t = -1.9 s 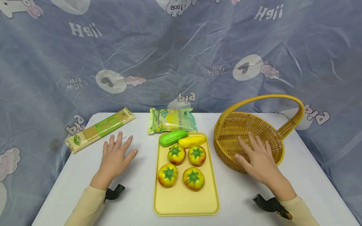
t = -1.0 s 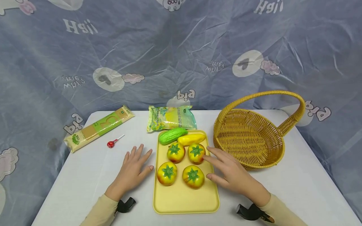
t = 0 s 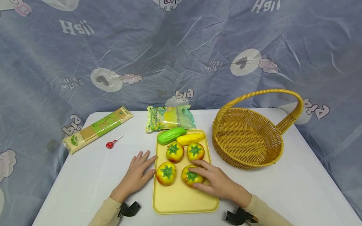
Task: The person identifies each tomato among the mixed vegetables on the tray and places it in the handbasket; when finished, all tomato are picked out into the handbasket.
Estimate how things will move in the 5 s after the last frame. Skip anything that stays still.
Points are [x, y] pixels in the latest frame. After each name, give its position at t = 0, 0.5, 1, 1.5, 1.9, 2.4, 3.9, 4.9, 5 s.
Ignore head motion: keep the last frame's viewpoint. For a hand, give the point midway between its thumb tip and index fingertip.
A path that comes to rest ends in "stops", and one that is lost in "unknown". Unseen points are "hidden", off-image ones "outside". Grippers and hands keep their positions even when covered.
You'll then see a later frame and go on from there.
yellow-red toy tomato: [192, 176] [192, 176] [191, 178] [191, 178] [191, 179] [190, 179] [201, 165] [227, 140] [229, 139]
right hand: [195, 178] [194, 179] [191, 181] [191, 182] [192, 183] [192, 184] [205, 170] [233, 143] [235, 141]

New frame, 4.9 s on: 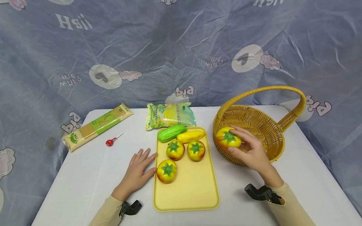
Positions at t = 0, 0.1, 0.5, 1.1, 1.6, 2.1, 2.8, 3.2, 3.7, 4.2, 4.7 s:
yellow-red toy tomato: [228, 138] [230, 137] [234, 130] [230, 129] [228, 133] [227, 136] stops
right hand: [235, 141] [237, 139] [238, 130] [233, 127] [231, 130] [230, 134] stops

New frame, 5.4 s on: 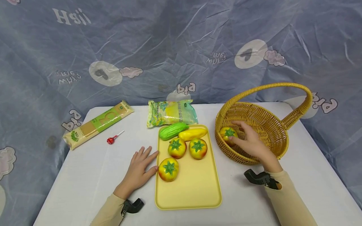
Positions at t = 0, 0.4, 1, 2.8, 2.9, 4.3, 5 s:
right hand: [234, 130] [236, 129] [228, 136] [202, 148] [201, 148] stops

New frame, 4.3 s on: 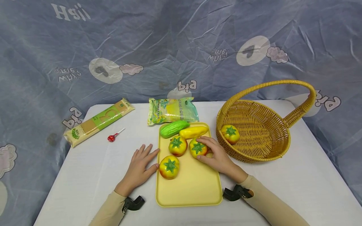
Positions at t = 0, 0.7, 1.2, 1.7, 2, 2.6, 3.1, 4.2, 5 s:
yellow-red toy tomato: [199, 148] [200, 149] [201, 150] [199, 151] [200, 151] [202, 149] [210, 145] [233, 130] [246, 121]
right hand: [200, 149] [202, 149] [202, 151] [201, 152] [201, 152] [204, 151] [213, 147] [237, 129] [250, 118]

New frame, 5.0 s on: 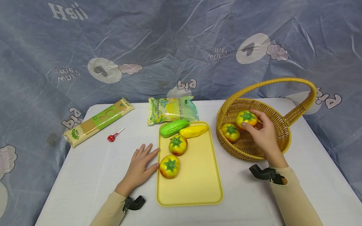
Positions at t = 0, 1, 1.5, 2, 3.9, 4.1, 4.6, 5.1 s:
yellow-red toy tomato: [247, 120] [249, 126] [247, 127] [246, 127] [243, 123] stops

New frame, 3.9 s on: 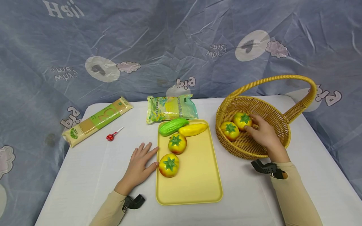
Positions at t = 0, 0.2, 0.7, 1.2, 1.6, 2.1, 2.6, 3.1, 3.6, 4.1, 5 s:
right hand: [251, 120] [250, 119] [249, 119] [250, 119] [249, 118] [250, 117] [246, 120] [224, 137] [203, 154] [183, 166] [171, 171]

